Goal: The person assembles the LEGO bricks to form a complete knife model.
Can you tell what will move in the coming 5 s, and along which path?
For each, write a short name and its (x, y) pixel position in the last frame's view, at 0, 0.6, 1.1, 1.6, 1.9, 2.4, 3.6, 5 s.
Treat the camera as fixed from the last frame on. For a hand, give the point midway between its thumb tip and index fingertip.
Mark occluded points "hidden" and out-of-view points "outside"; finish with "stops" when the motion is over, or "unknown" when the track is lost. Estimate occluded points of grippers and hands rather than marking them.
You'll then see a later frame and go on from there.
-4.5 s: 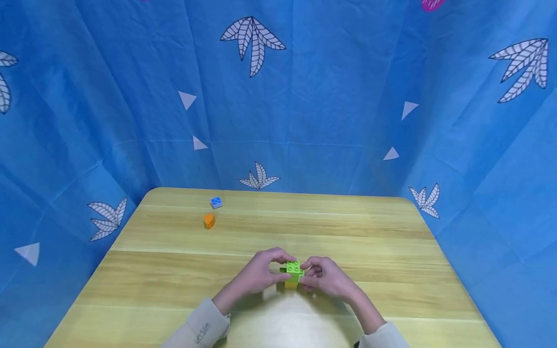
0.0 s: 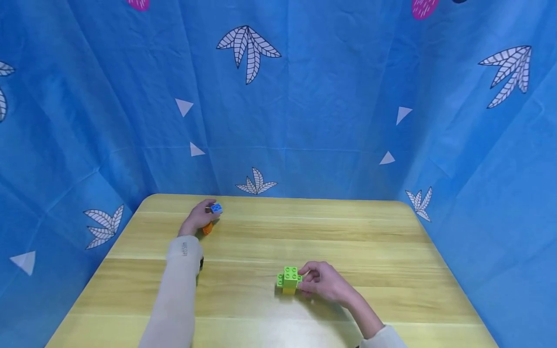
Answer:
light blue square brick: (217, 208) (224, 209) (231, 207) (244, 213) (250, 219) (260, 230) (276, 258) (288, 268)
left hand: (220, 207) (228, 207) (235, 204) (248, 211) (255, 219) (264, 232) (282, 258) (293, 271)

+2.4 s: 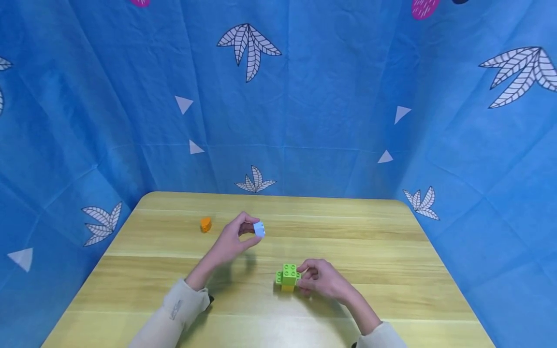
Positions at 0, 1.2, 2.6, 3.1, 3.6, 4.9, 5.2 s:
light blue square brick: (259, 229) (276, 257) (288, 267) stops
left hand: (263, 230) (281, 257) (292, 270) stops

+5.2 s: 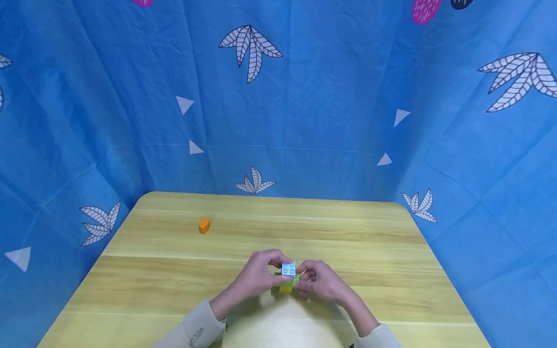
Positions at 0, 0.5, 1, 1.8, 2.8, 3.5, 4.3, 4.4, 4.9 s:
orange curved brick: (205, 225) (205, 225) (205, 225) hidden (205, 225) (209, 227) (228, 230) (231, 230) (238, 238)

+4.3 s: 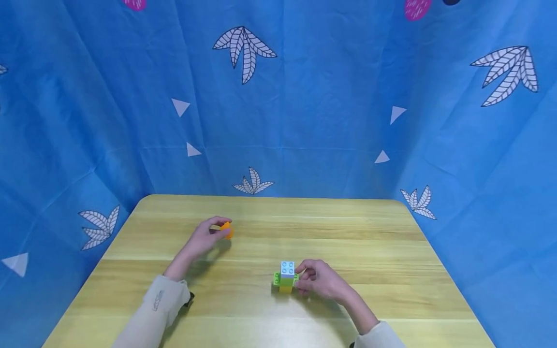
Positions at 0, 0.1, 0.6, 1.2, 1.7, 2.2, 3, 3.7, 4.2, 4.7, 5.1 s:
orange curved brick: (226, 230) (229, 230) (236, 238) (238, 239) (245, 242) (250, 245) (269, 256) (282, 260) (285, 262) stops
left hand: (233, 225) (235, 226) (242, 236) (247, 240) (252, 240) (257, 242) (274, 255) (289, 260) (292, 262) stops

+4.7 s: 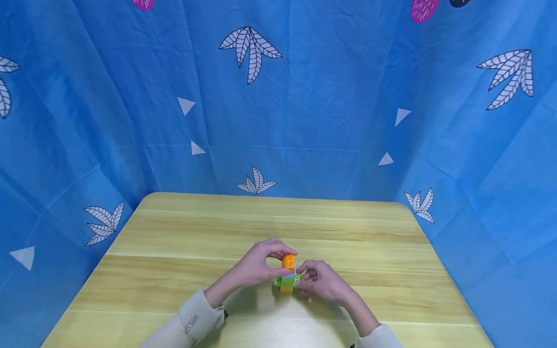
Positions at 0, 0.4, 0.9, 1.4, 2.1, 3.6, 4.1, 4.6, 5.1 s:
left hand: (296, 263) (297, 264) (296, 264) (296, 263) (296, 265) (295, 264) (296, 264) (295, 264) (285, 275)

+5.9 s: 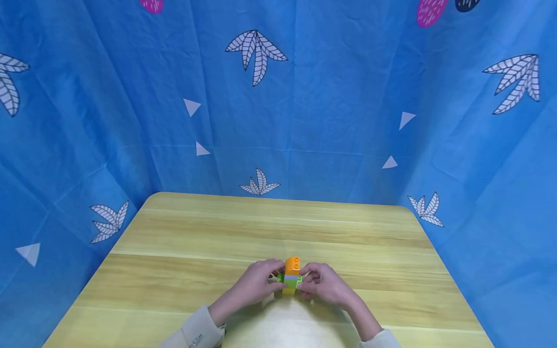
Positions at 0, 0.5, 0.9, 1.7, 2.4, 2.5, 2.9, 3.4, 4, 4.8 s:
light blue square brick: (292, 277) (292, 277) (292, 274) (290, 250) (290, 245) stops
orange curved brick: (292, 266) (293, 265) (292, 262) (292, 239) (291, 235) stops
green and yellow brick assembly: (290, 285) (290, 285) (290, 282) (288, 268) (288, 265) stops
left hand: (290, 279) (289, 280) (290, 276) (289, 256) (288, 251) (288, 251) (288, 253) stops
right hand: (300, 280) (300, 280) (299, 277) (295, 261) (296, 256) (295, 256) (295, 255) (295, 255) (292, 259) (292, 259)

